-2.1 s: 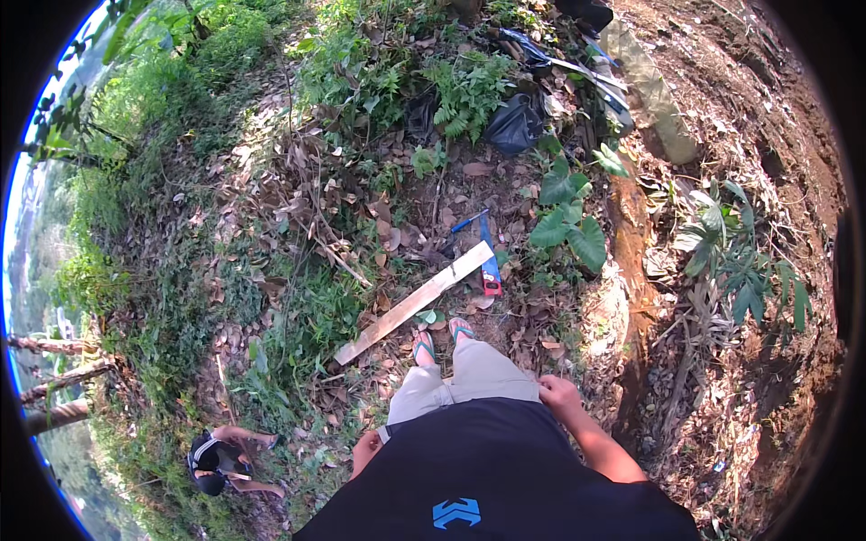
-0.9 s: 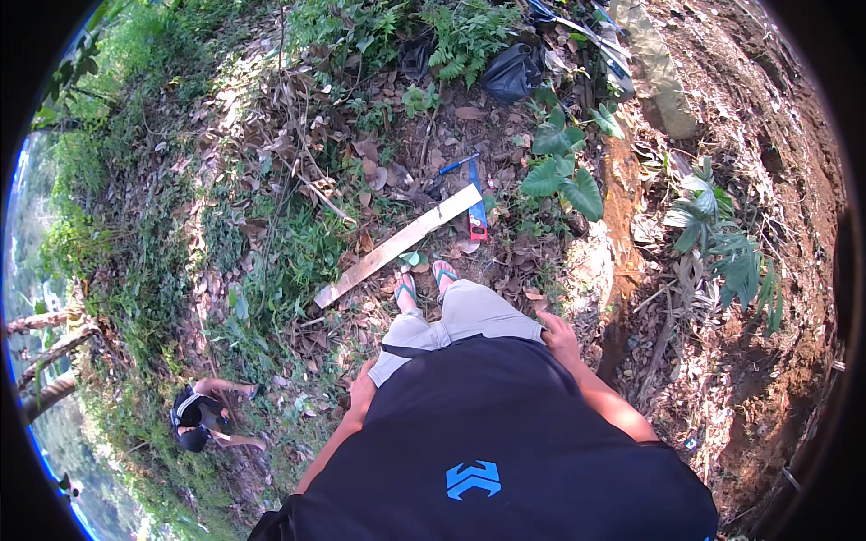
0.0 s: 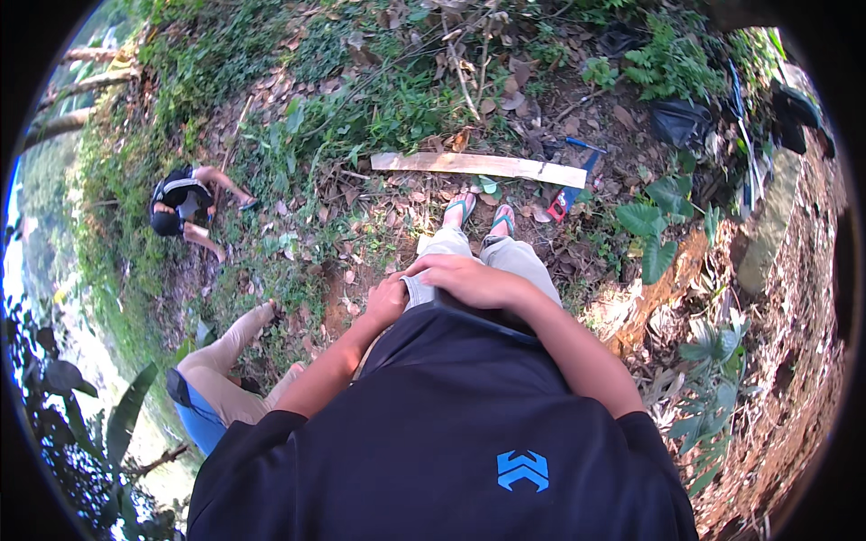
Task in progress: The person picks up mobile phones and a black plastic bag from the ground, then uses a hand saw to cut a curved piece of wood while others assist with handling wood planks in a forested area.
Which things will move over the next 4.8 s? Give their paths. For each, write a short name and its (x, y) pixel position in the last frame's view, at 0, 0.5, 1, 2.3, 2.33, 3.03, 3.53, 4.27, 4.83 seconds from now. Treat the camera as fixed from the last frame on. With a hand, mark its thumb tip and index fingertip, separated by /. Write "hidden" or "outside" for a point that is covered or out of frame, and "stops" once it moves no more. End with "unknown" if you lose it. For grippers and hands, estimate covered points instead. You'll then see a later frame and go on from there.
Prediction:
black smartphone: (476, 314) (469, 297) (468, 274) (482, 271) (480, 272) (530, 186) (579, 258) (594, 284) (646, 310)
smartphone with blue case: hidden hidden hidden hidden hidden (354, 343) (463, 194) (586, 280) (642, 307)
left hand: (404, 294)/(408, 287) (423, 310)/(428, 299) (432, 323)/(430, 314) (445, 332)/(440, 321) (447, 334)/(441, 322) (349, 357)/(346, 353) (452, 207)/(448, 197) (576, 282)/(585, 272) (623, 310)/(644, 306)
right hand: (430, 277)/(418, 271) (431, 296)/(441, 292) (439, 281)/(447, 272) (454, 279)/(458, 272) (451, 277)/(453, 269) (517, 155)/(521, 155) (572, 277)/(572, 245) (604, 273)/(592, 269) (648, 307)/(642, 298)

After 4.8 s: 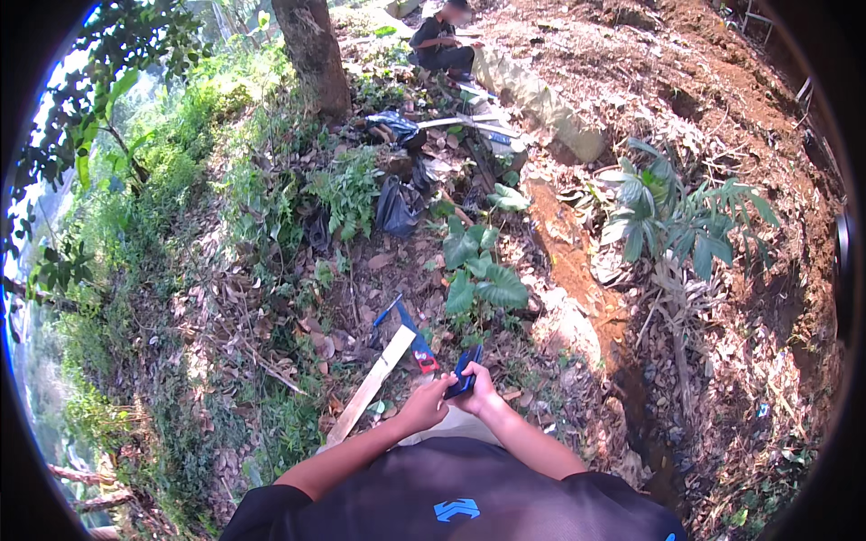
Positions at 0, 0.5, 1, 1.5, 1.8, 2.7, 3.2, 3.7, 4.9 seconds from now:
black smartphone: (465, 373) (474, 349) (403, 365) (449, 381) (518, 448) (465, 507) (465, 511) (523, 425) (360, 370)
smartphone with blue case: (459, 377) (468, 349) (398, 366) (447, 384) (513, 448) (460, 509) (490, 469) (518, 426) (356, 375)
left hand: (445, 401)/(454, 378) (421, 374)/(409, 350) (401, 341)/(398, 329) (431, 363)/(429, 342) (394, 384)/(398, 374) (460, 409)/(456, 410) (438, 374)/(437, 373) (431, 376)/(427, 362) (345, 349)/(342, 341)
right hand: (465, 370)/(455, 372) (467, 355)/(467, 354) (393, 384)/(404, 360) (446, 393)/(448, 379) (507, 452)/(510, 456) (454, 506)/(451, 512) (457, 508)/(452, 516) (513, 429)/(516, 429) (356, 383)/(372, 358)

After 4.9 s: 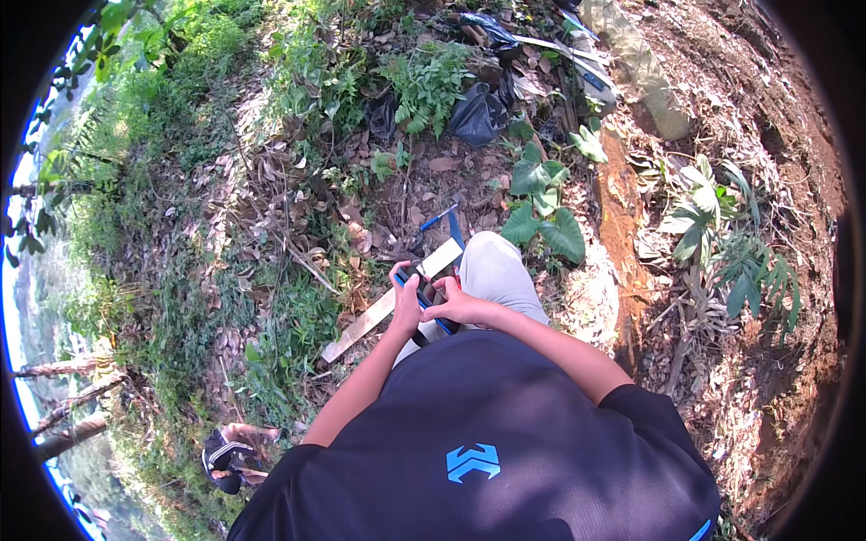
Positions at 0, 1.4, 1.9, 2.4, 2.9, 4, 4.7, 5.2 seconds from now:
black smartphone: (426, 300) (427, 80) (394, 134) (402, 101) (403, 91) (423, 75) (415, 57) (412, 21)
smartphone with blue case: (421, 304) (423, 82) (392, 133) (399, 104) (400, 93) (421, 76) (413, 59) (409, 23)
small grey-black plastic bag: (478, 115) (478, 115) (478, 121) (486, 24) (435, 44) (438, 29) stops
glossy black plastic bag with boards inside: (490, 32) (490, 32) (490, 32) (490, 32) (490, 32) (479, 31) (448, 9) (457, 9)
left hand: (416, 274)/(411, 262) (426, 77)/(417, 69) (394, 130)/(387, 125) (402, 100)/(396, 94) (402, 90)/(395, 84) (420, 75)/(408, 70) (413, 59)/(401, 53) (408, 20)/(397, 16)
right hand: (423, 316)/(439, 286) (482, 111)/(502, 103) (479, 121)/(480, 125) (479, 23)/(481, 21) (441, 51)/(444, 49) (484, 24)/(485, 19) outside (430, 10)/(422, 5)

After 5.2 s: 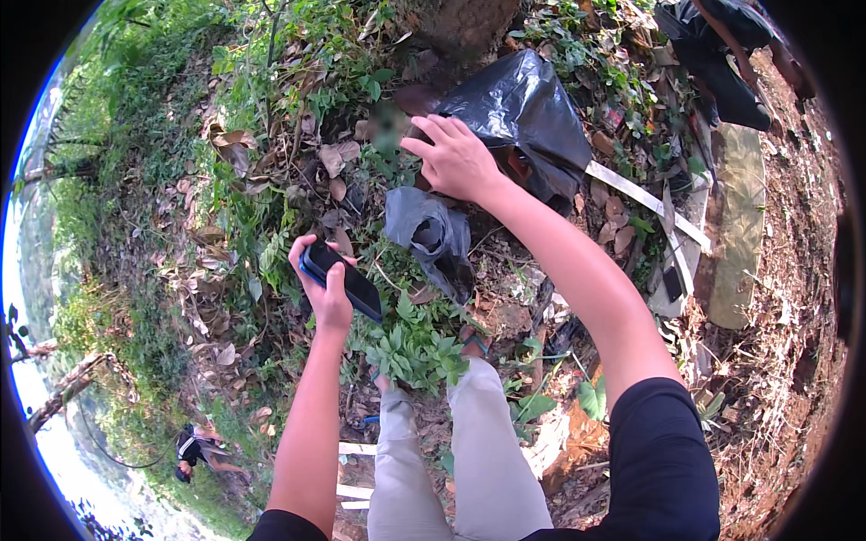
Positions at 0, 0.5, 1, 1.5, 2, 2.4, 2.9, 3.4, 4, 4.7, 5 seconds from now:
black smartphone: (346, 280) (364, 165) (427, 90) (418, 99) (427, 99) (417, 100) (412, 108) hidden hidden hidden hidden
smartphone with blue case: (337, 285) (357, 173) (415, 95) (414, 99) (412, 103) (407, 101) hidden hidden hidden hidden hidden
left hand: (339, 264)/(313, 237) (357, 141)/(329, 121) (336, 240)/(318, 218) (361, 420)/(355, 407) (365, 404)/(360, 393) (366, 415)/(363, 405) (387, 459)/(381, 449) (386, 491)/(382, 481) (449, 529)/(453, 519) outside outside
right hand: (433, 155)/(416, 133) (384, 189)/(374, 130) (415, 122)/(452, 105) (407, 119)/(450, 105) (415, 119)/(451, 108) (415, 119)/(450, 107) (582, 255)/(588, 228) (489, 415)/(495, 416) (408, 485)/(401, 443) (318, 487)/(319, 470) (314, 506)/(315, 490)

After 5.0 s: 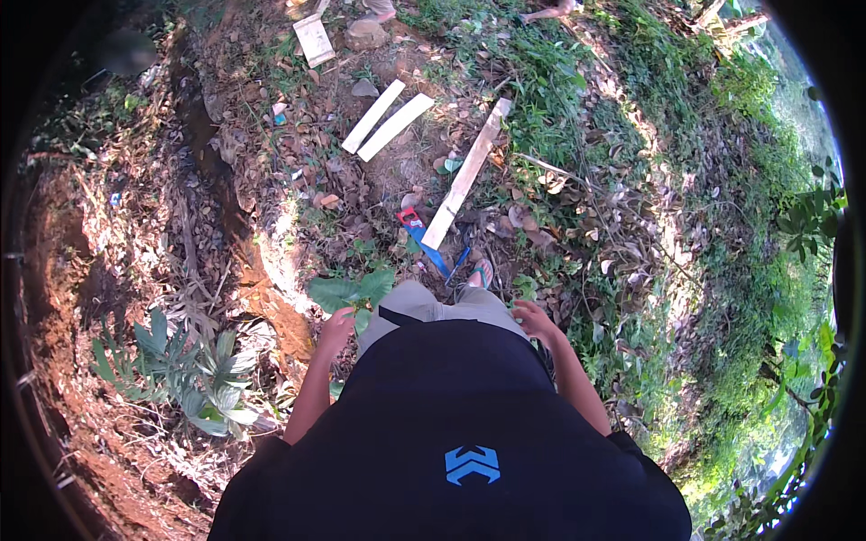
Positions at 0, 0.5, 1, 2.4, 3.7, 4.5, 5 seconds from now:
long wooden plank: (468, 172) (468, 172) (468, 172) (468, 163) (463, 141) (425, 128) (374, 156)
left hand: (352, 320)/(351, 311) (327, 235)/(334, 231) (303, 82)/(308, 81) (377, 131)/(380, 132) (383, 56)/(390, 56) (438, 42)/(446, 47) (431, 80)/(440, 89)
right hand: (514, 311)/(514, 305) (534, 188)/(532, 182) (414, 114)/(419, 113) (440, 204)/(454, 212) (464, 181)/(458, 211) (391, 172)/(373, 188) (349, 165)/(333, 178)

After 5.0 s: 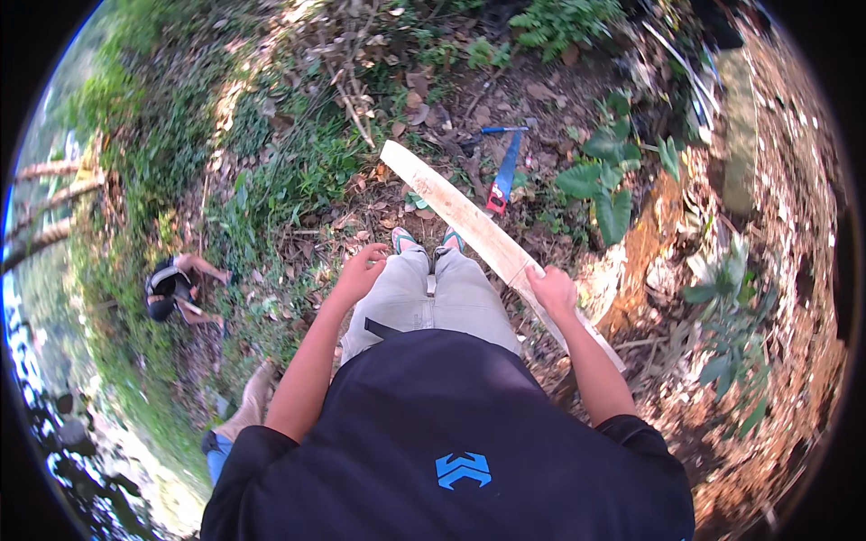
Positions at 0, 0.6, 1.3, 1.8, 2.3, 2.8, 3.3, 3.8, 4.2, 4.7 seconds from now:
long wooden plank: (503, 252) (509, 305) (489, 361) (481, 344) (469, 330) (444, 324) (434, 338) (433, 333) (439, 335) (458, 321)
left hand: (383, 263)/(384, 247) (412, 217)/(419, 208) (462, 223)/(469, 218) (466, 225)/(478, 222) (474, 196)/(481, 193) (474, 197)/(482, 196) (433, 200)/(441, 197) (427, 218)/(436, 218) (440, 195)/(450, 194) (453, 157)/(462, 156)
right hand: (530, 267)/(547, 277) (521, 336)/(523, 351) (482, 377)/(482, 394) (478, 365)/(476, 377) (461, 351)/(458, 368) (435, 345)/(431, 361) (428, 352)/(423, 366) (419, 358)/(418, 373) (425, 363)/(422, 379) (448, 349)/(443, 369)

